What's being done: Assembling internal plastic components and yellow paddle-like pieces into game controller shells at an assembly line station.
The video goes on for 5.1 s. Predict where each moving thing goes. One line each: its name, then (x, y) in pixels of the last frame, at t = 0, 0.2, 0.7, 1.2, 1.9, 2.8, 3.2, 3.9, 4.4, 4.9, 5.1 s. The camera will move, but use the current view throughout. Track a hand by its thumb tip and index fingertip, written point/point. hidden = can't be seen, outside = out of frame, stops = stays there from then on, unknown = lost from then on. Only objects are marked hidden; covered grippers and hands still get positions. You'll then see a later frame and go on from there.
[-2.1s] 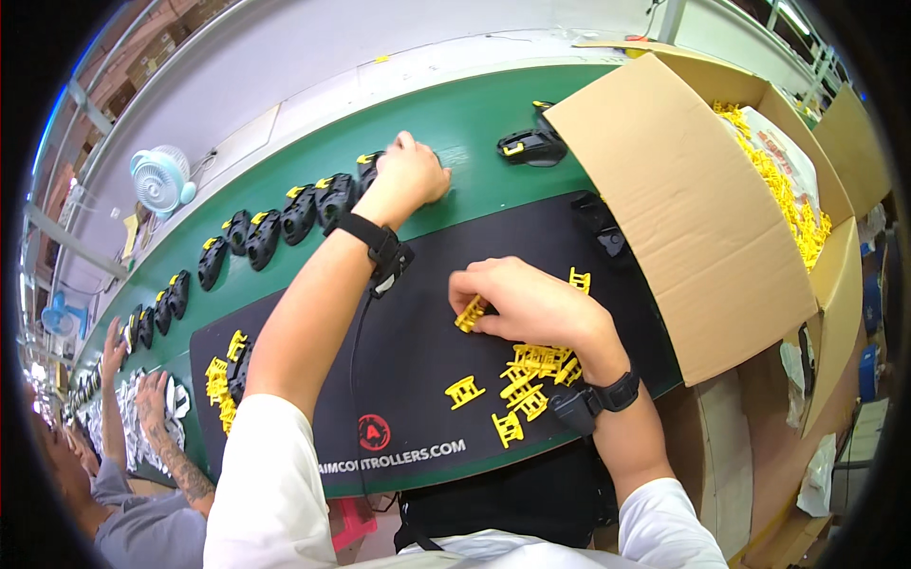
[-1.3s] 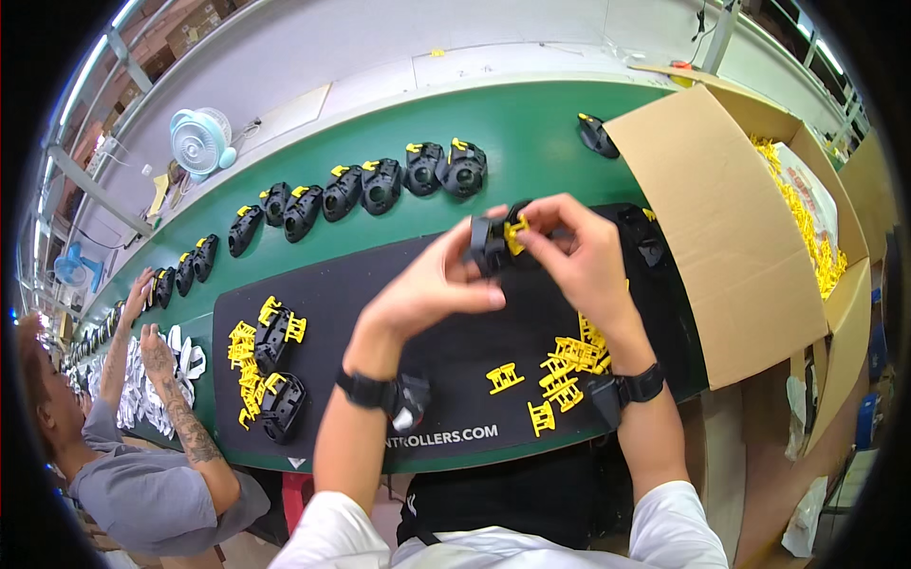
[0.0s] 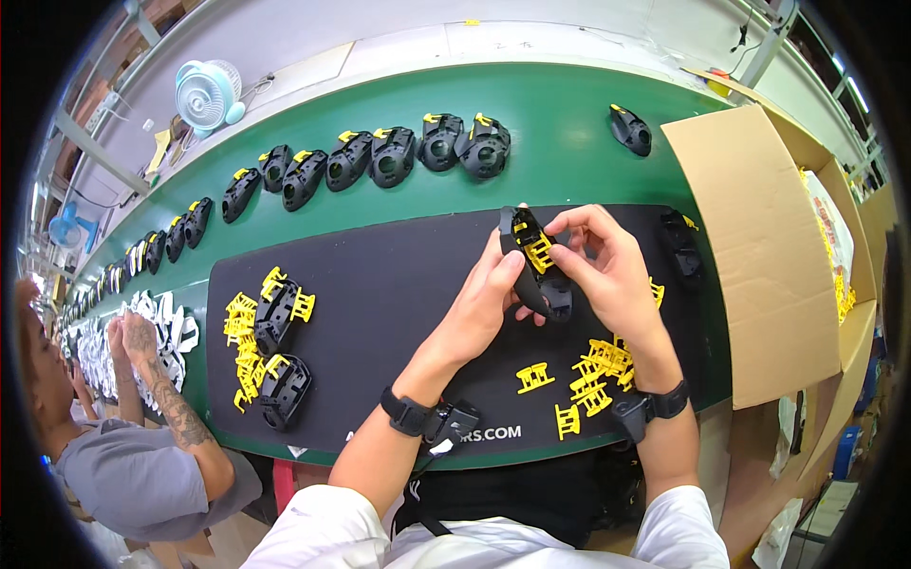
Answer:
black controller shell: (534, 265) (518, 270) (503, 275) (542, 202) (489, 152) stops
yellow plastic paddle piece: (539, 253) (530, 261) (510, 290) hidden hidden hidden hidden hidden hidden hidden hidden
black controller shell: (631, 129) (631, 129) (631, 129) (631, 129) (609, 134) (627, 25) (668, 34) (659, 28) (665, 30) (620, 30) (609, 32)
yellow plastic paddle piece: hidden hidden hidden hidden (654, 272) (658, 56) (665, 53) (662, 43) (662, 46) (628, 63) (620, 50)
left hand: (509, 243)/(529, 220) (486, 231)/(530, 222) (467, 226)/(519, 261) (551, 189)/(535, 157) (639, 147)/(621, 121) (620, 109)/outside (664, 114)/outside (670, 112)/outside (668, 119)/outside (568, 50)/outside (551, 35)/(603, 12)
right hand: (553, 246)/(552, 229) (536, 266)/(540, 241) (516, 323)/(525, 290) (611, 274)/(638, 258) (648, 279)/(651, 257) (660, 60)/(654, 25) (688, 54)/(687, 34) (685, 45)/(688, 30) (682, 47)/(684, 35) (628, 68)/(639, 56) (622, 60)/(648, 50)

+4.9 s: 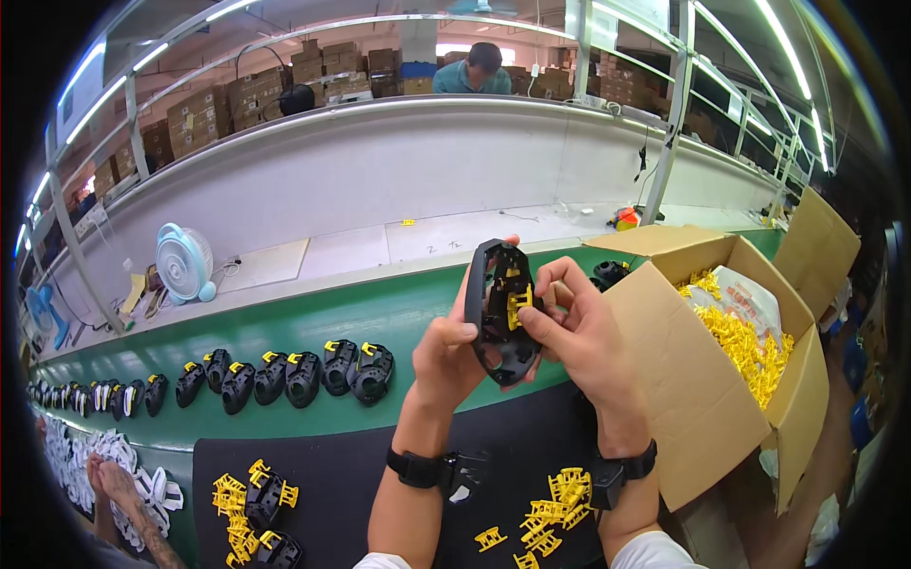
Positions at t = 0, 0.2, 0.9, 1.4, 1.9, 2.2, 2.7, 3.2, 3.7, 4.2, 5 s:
black controller shell: (501, 312) (499, 297) (464, 297) (557, 427) outside outside outside outside outside (435, 392) (412, 349)
yellow plastic paddle piece: (520, 306) (514, 294) hidden hidden outside outside outside outside outside hidden hidden
left hand: (468, 331)/(510, 241) (460, 302)/(503, 248) (434, 260)/(467, 274) (532, 447)/(536, 401) (570, 553)/(600, 541) (555, 566)/(594, 547) (516, 564)/(567, 551) outside/(563, 565) outside/(483, 566) (464, 413)/(440, 373) (495, 547)/(489, 518)
right hand: (518, 313)/(529, 293) (515, 303)/(535, 287) (468, 349)/(498, 323) (563, 526)/(607, 500) outside outside outside outside outside (556, 564)/(558, 560) outside/(548, 560)

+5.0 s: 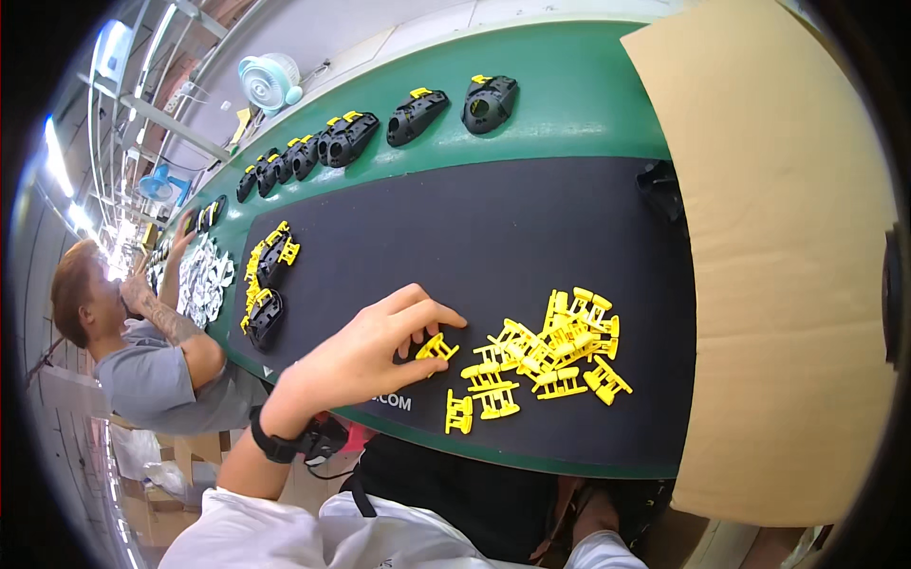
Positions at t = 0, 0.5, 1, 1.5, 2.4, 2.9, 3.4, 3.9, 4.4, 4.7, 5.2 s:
yellow plastic paddle piece: (436, 349) (432, 336) (384, 308) (391, 357) (412, 460) (385, 451) (378, 456) (392, 465) (388, 473) (383, 480) (373, 493)
black controller shell: hidden hidden hidden (348, 505) (342, 448) (330, 453) (318, 456) (345, 467) (363, 473) (367, 483) (365, 485)
left hand: (443, 368)/(456, 324) (433, 349)/(448, 328) (394, 311)/(404, 302) (310, 468)/(435, 400) (326, 396)/(400, 361) (342, 471)/(393, 365) (313, 473)/(389, 359) (342, 432)/(429, 388) (374, 419)/(446, 456) (362, 438)/(431, 479) (328, 489)/(409, 453)
right hand: (585, 440)/(596, 430) (588, 439)/(602, 428) (608, 480)/(622, 476) (365, 535)/(405, 479) (427, 465)/(431, 444) (410, 459)/(396, 447) (410, 467)/(387, 452) (402, 474)/(417, 459) (355, 522)/(365, 498) (344, 524)/(364, 512) (641, 452)/(639, 436)

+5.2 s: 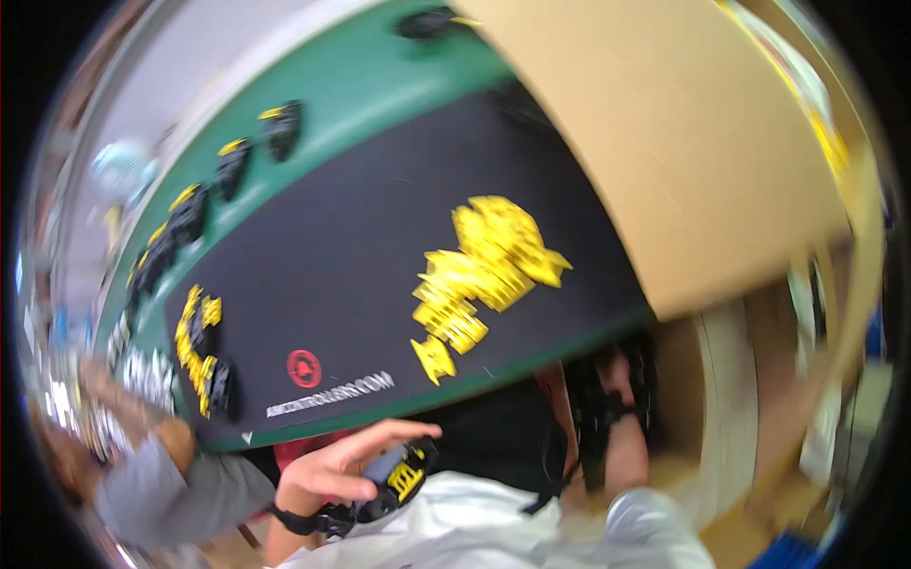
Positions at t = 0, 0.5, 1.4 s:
black controller shell: (394, 477) (302, 160) (248, 166)
left hand: (375, 498)/(401, 431) (320, 183)/(290, 137) (347, 282)/(428, 326)
right hand: (564, 338)/(553, 328) (538, 310)/(527, 308) (447, 367)/(464, 347)

